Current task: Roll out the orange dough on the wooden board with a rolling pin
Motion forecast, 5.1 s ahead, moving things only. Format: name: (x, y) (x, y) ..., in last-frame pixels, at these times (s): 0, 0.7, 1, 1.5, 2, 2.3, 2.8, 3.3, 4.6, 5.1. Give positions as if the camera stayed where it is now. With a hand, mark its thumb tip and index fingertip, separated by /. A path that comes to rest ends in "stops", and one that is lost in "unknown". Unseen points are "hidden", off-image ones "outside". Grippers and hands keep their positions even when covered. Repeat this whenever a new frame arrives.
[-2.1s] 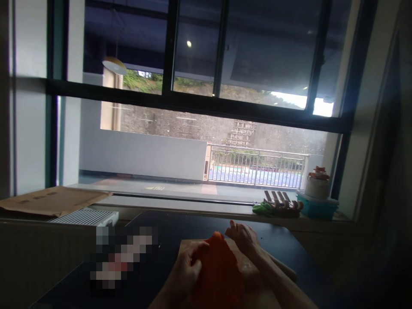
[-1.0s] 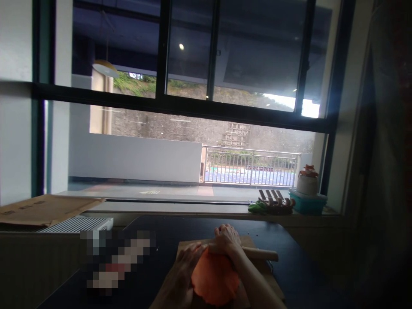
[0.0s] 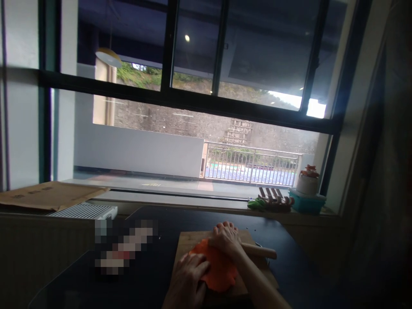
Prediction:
orange dough sheet: (215, 265) (215, 266) (215, 266) (215, 266) (215, 267) (215, 265) (214, 269) (215, 264) (217, 276) (217, 275)
left hand: (197, 283)/(213, 266) (198, 283)/(213, 268) (198, 284)/(213, 267) (198, 283)/(213, 268) (199, 284)/(213, 267) (198, 284)/(212, 267) (198, 283)/(212, 267) (198, 281)/(213, 267) (195, 284)/(212, 278) (196, 283)/(213, 277)
right hand: (215, 228)/(216, 231) (215, 229)/(216, 235) (216, 224)/(218, 227) (215, 229)/(216, 233) (214, 228)/(216, 231) (215, 225)/(217, 228) (211, 233)/(212, 237) (218, 223)/(219, 231) (206, 229)/(208, 232) (206, 230)/(208, 232)

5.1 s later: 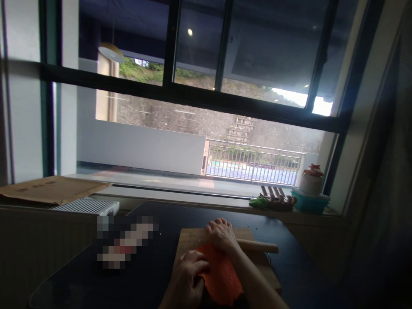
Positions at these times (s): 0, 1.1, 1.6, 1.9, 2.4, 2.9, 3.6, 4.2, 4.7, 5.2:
orange dough sheet: (218, 272) (215, 273) (217, 266) (218, 262) (218, 270) (218, 274) (219, 273) (219, 272) (219, 271) (217, 276)
right hand: (207, 226)/(208, 229) (207, 231)/(208, 234) (221, 218)/(221, 228) unknown

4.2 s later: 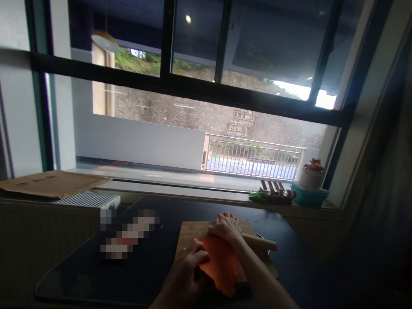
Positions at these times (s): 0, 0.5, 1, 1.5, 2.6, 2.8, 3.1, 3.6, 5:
orange dough sheet: (219, 262) (218, 261) (216, 265) (217, 262) (217, 251) (214, 256) (214, 259) stops
left hand: (211, 272)/(214, 266) (211, 272)/(214, 265) (210, 272)/(215, 265) (208, 271)/(214, 264) (210, 265)/(210, 257) (203, 268)/(205, 262) (195, 279)/(210, 262) (197, 276)/(208, 267) (197, 274)/(208, 264)
right hand: (217, 220)/(217, 222) (216, 221)/(215, 225) (213, 227)/(213, 224) (214, 224)/(213, 226) (222, 218)/(223, 228) (216, 221)/(216, 228) (210, 218)/(212, 217) (212, 218)/(212, 223) (210, 215)/(212, 223)

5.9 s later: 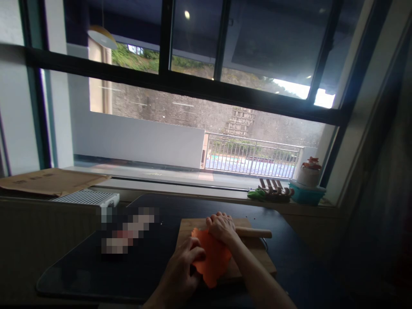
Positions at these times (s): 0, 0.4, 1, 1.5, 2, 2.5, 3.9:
wooden rolling pin: (240, 232) (240, 229) (241, 229) (255, 233) (257, 233) hidden (242, 235)
left hand: (196, 270)/(208, 260) (196, 270)/(208, 261) (194, 272)/(208, 262) (198, 264)/(211, 250) (195, 265)/(206, 245) (197, 264)/(202, 263) (196, 267)/(206, 260)
right hand: (208, 218)/(211, 224) (211, 213)/(212, 220) (212, 211)/(213, 218) (229, 216)/(229, 224) (232, 211)/(231, 221) unknown

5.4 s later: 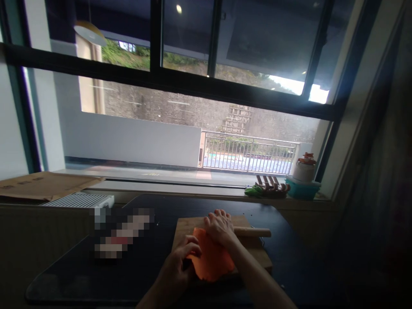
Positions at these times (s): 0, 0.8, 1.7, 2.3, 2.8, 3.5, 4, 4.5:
orange dough sheet: (210, 256) (211, 256) (211, 256) (210, 256) (212, 255) (218, 248) stops
left hand: (194, 266)/(203, 259) (193, 266)/(203, 260) (192, 266)/(201, 261) (192, 266)/(202, 261) (181, 270)/(201, 251) (199, 255)/(206, 253) stops
right hand: (206, 217)/(208, 221) (205, 221)/(206, 224) (205, 214)/(207, 219) (203, 217)/(206, 218) (208, 207)/(210, 212) (223, 210)/(222, 216) (210, 216)/(212, 216) (211, 212)/(213, 214)

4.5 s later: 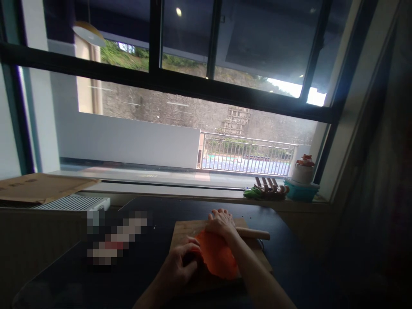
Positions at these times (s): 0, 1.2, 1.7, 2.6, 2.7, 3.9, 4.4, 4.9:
right hand: (210, 215)/(212, 217) (210, 213)/(212, 217) (209, 214)/(211, 217) (207, 221)/(208, 224) (208, 223)/(207, 223) (220, 219)/(220, 223) (215, 222)/(211, 222) (213, 220)/(212, 216)

